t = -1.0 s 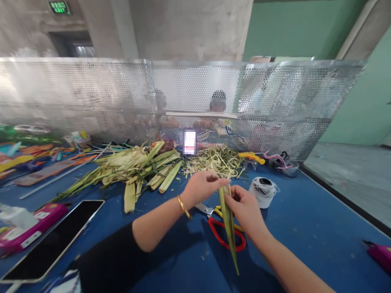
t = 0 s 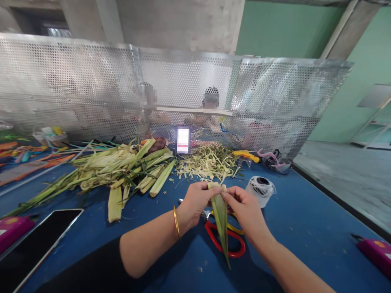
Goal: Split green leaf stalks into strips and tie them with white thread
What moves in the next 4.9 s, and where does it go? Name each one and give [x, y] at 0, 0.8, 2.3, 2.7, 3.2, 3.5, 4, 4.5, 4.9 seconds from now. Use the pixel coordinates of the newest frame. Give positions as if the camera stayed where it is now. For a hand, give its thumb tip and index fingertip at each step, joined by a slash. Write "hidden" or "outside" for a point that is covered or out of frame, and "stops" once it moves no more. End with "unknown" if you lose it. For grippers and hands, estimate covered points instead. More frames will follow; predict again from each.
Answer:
green leaf stalk: [221, 218] [219, 212] [202, 186] [223, 218] [219, 218] [221, 224] [193, 181] [187, 178] [197, 191]
thin green leaf strip: hidden hidden [211, 253] [190, 247] stops
left hand: [222, 189]/[221, 192] [219, 188]/[219, 191] [204, 172]/[204, 177] [231, 196]/[228, 199] [224, 190]/[223, 194] [227, 192]/[227, 195] [188, 167]/[186, 169] [187, 162]/[184, 166] [202, 167]/[201, 171]
right hand: [219, 192]/[222, 199] [219, 195]/[220, 202] [201, 231]/[208, 242] [227, 187]/[230, 188] [227, 188]/[227, 190] [229, 186]/[228, 193] [241, 196]/[241, 207] [229, 141]/[232, 147] [198, 165]/[201, 169]

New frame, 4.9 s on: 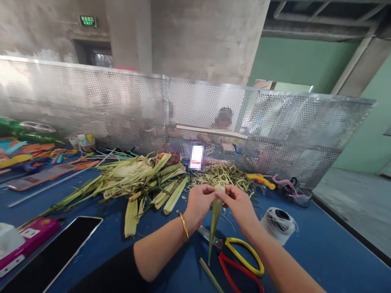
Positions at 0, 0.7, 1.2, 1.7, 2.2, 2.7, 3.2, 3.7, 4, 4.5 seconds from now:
green leaf stalk: [215, 216] [224, 222] [219, 221] [222, 223] [222, 223] [221, 218] [217, 211] [221, 205] [213, 199] [193, 185]
left hand: [221, 192]/[219, 194] [223, 191]/[226, 198] [220, 192]/[221, 203] [222, 188]/[224, 196] [220, 187]/[221, 196] [222, 187]/[221, 197] [217, 186]/[214, 194] [218, 185]/[215, 195] [211, 182]/[210, 189] [193, 171]/[191, 179]
right hand: [218, 189]/[219, 192] [223, 193]/[223, 194] [224, 195]/[225, 197] [225, 192]/[226, 194] [223, 192]/[226, 198] [222, 193]/[224, 198] [216, 197]/[219, 200] [223, 195]/[225, 202] [223, 196]/[224, 203] [241, 208]/[244, 218]

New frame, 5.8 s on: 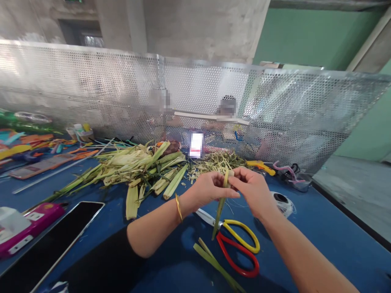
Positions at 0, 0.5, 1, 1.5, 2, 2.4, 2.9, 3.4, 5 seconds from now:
green leaf stalk: [221, 202] [227, 204] [225, 208] [229, 203] [231, 208] [226, 207] [225, 209] [221, 202] [214, 192]
left hand: [242, 196]/[228, 187] [229, 179]/[228, 180] [227, 180]/[227, 182] [225, 190]/[233, 177] [229, 185]/[229, 182] [225, 177]/[227, 182] [223, 177]/[225, 183] [222, 173]/[222, 179] [218, 171]/[217, 180]

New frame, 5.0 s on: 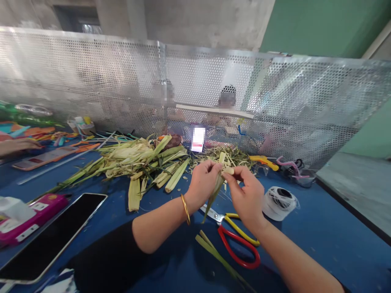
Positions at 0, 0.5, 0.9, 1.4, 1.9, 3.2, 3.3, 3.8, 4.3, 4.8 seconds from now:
green leaf stalk: [216, 186] [220, 178] [218, 179] [218, 173] [192, 154] [221, 177] [221, 177] [225, 164] [224, 178] [235, 171]
left hand: [221, 165]/[220, 174] [221, 165]/[219, 173] [219, 164]/[217, 172] [218, 163]/[215, 173] [199, 153]/[198, 161] [225, 162]/[225, 171] [225, 162]/[225, 172] [205, 153]/[205, 148] [222, 176]/[224, 184] [230, 175]/[235, 186]
right hand: [226, 173]/[228, 178] [221, 174]/[224, 182] [221, 176]/[222, 177] [223, 175]/[223, 180] [241, 173]/[241, 182] [215, 180]/[224, 185] [216, 180]/[223, 184] [235, 172]/[235, 180] [247, 164]/[248, 172] [239, 161]/[241, 167]

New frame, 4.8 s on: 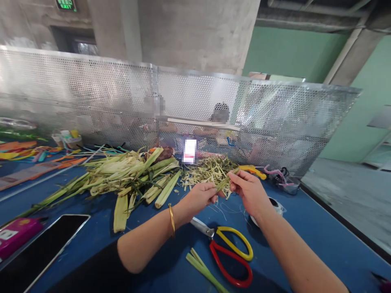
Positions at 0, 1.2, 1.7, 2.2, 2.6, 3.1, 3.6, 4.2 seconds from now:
green leaf stalk: [224, 183] [198, 183] [196, 198] [200, 189] [215, 178] [218, 184] [209, 200] [206, 207]
thin green leaf strip: [207, 269] [219, 283] [228, 173] hidden hidden hidden hidden hidden
thin green leaf strip: [203, 271] [214, 282] [225, 174] hidden hidden hidden hidden hidden
left hand: [220, 188]/[224, 198] [204, 174]/[206, 182] [206, 181]/[209, 184] unknown
right hand: [226, 174]/[229, 179] [200, 268]/[204, 264] [238, 179]/[232, 178] [199, 213]/[194, 209] [221, 174]/[223, 177] [224, 174]/[223, 177] [224, 176]/[227, 182] [217, 183]/[219, 190]

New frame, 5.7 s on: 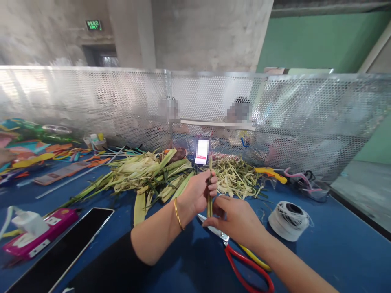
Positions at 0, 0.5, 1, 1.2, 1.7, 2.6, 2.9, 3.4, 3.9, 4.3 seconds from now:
green leaf stalk: [210, 194] [224, 189] [234, 186] [233, 187] [219, 186] [205, 202] [206, 204] [206, 204] [210, 207] [209, 209]
left hand: [213, 172]/[214, 175] [223, 173]/[226, 183] [231, 186]/[228, 199] [231, 188]/[229, 199] [219, 182]/[221, 190] [218, 185]/[220, 189] [218, 185]/[220, 190] [220, 185]/[222, 189] [222, 187]/[225, 194] [222, 191]/[226, 196]
right hand: [202, 223]/[217, 219] [223, 198]/[224, 195] [237, 183]/[237, 185] [235, 184]/[234, 188] [242, 196]/[237, 195] [247, 203]/[247, 206] [240, 207]/[241, 202] [239, 206]/[240, 201] [242, 213]/[241, 216] [245, 210]/[245, 212]

